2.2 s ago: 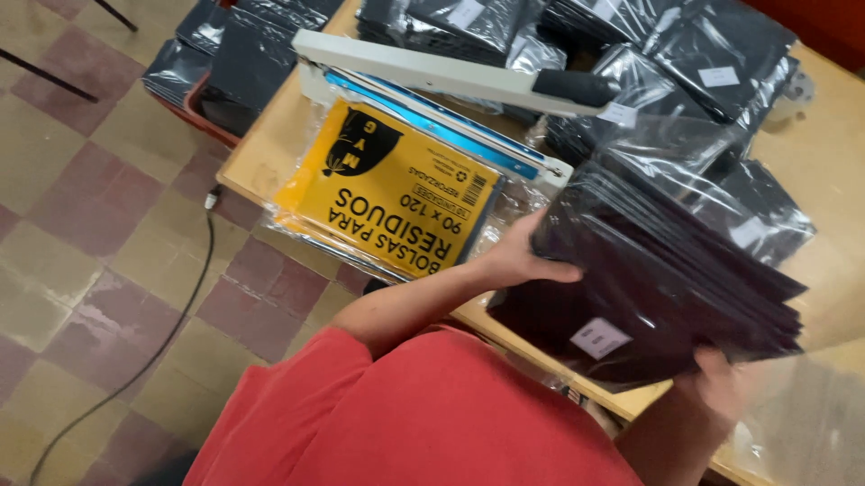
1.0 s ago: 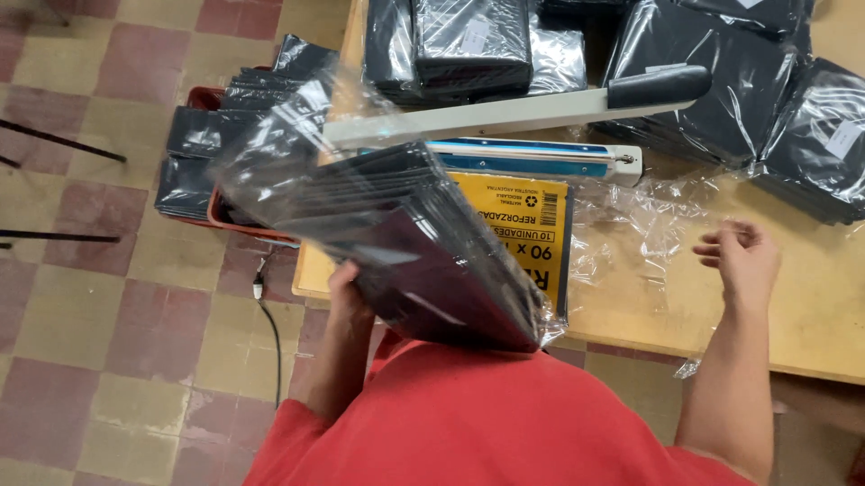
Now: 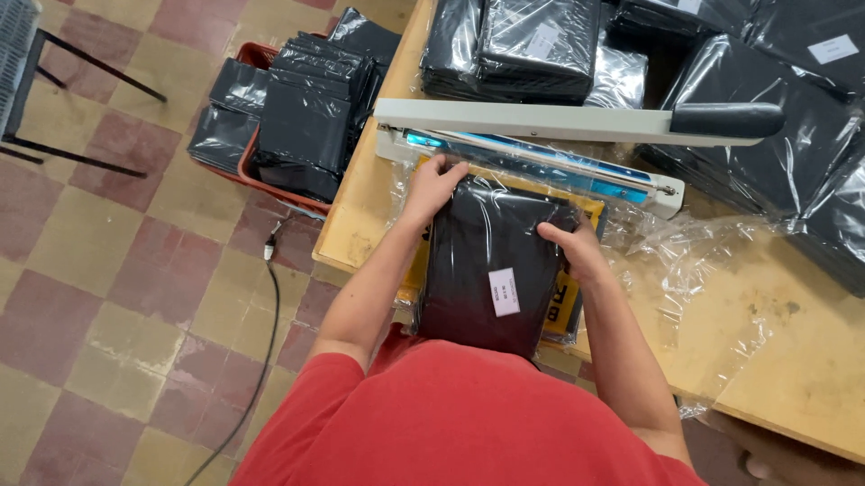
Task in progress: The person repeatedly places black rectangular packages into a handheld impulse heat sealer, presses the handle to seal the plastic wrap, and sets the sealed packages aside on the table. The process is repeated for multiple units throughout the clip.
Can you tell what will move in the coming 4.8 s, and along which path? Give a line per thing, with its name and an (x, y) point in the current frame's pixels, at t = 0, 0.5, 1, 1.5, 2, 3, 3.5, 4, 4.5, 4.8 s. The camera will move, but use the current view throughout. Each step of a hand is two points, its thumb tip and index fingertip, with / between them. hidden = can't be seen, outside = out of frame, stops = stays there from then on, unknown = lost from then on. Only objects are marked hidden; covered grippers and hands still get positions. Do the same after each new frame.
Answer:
black package in clear wrap: (493, 267) (489, 270) (492, 270) (494, 265) (494, 256) (493, 239) stops
left hand: (471, 163)/(461, 169) (408, 126)/(407, 138) (441, 148)/(447, 149) (445, 170)/(444, 173) (437, 153)/(442, 157) (435, 141)/(447, 137) (431, 139)/(434, 133) (435, 141)/(427, 141) (443, 142)/(431, 148) (466, 161)/(445, 176)
right hand: (533, 227)/(555, 208) (536, 223)/(557, 206) (581, 174)/(577, 179) (579, 184)/(575, 186) (586, 184)/(583, 185) (585, 161)/(574, 160) (582, 147)/(582, 146) (539, 120)/(562, 113) (534, 120)/(560, 123) (534, 121)/(557, 133)

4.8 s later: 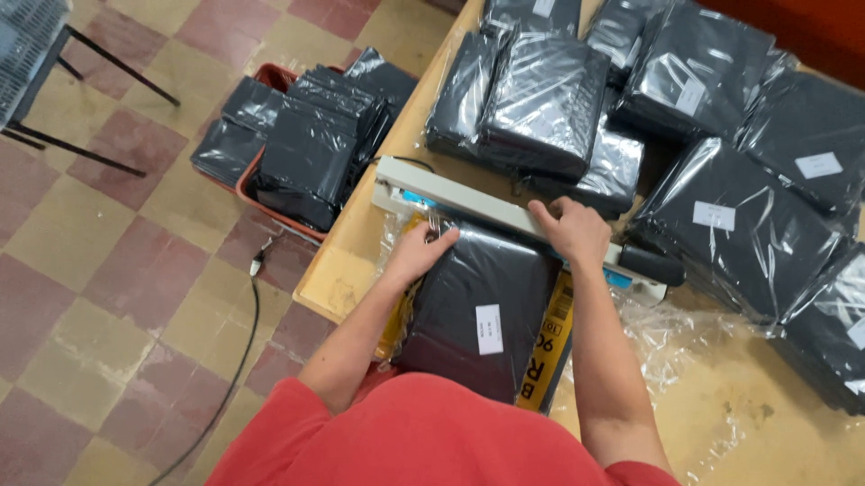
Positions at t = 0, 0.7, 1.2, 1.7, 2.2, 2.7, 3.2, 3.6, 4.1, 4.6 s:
black package in clear wrap: (480, 308) (480, 306) (480, 308) (481, 308) (479, 313) (471, 317) (489, 333) (498, 322) (661, 213) (676, 87)
white and blue impulse heat sealer: (522, 228) (523, 230) (526, 229) (525, 228) (523, 228) (523, 226) (539, 228) (544, 224) stops
left hand: (459, 231)/(437, 238) (484, 247)/(456, 240) (483, 252)/(463, 240) (483, 251)/(460, 237) (483, 254)/(456, 239) (467, 273)/(445, 252) (467, 335)/(443, 282) (482, 363)/(455, 274) (649, 199)/(635, 134) (685, 29)/(635, 27)
right hand: (531, 203)/(552, 213) (528, 206)/(551, 217) (527, 206)/(550, 220) (527, 206)/(550, 221) (529, 206)/(553, 222) (527, 207)/(551, 225) (574, 233)/(560, 220) (538, 396)/(541, 343) (752, 374)/(717, 303) (779, 471)/(775, 464)

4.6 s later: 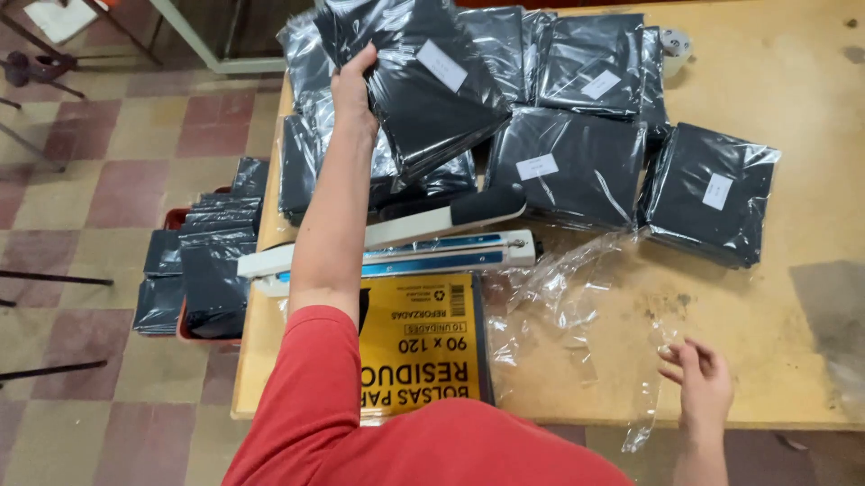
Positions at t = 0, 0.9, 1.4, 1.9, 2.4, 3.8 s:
black package in clear wrap: (422, 84) (420, 128) stops
clear plastic scraps: (561, 297) (543, 297) (540, 297) (518, 300) (533, 283) (580, 308)
left hand: (374, 48)/(356, 58) (419, 262)/(426, 246) (435, 229)/(429, 239) (491, 338)/(494, 340) (522, 347)/(520, 343) (560, 296)/(569, 297)
right hand: (689, 344)/(688, 338) (513, 288)/(559, 236) (529, 290)/(538, 288) (493, 330)/(505, 322) (536, 262)/(554, 227) (562, 319)/(540, 313)

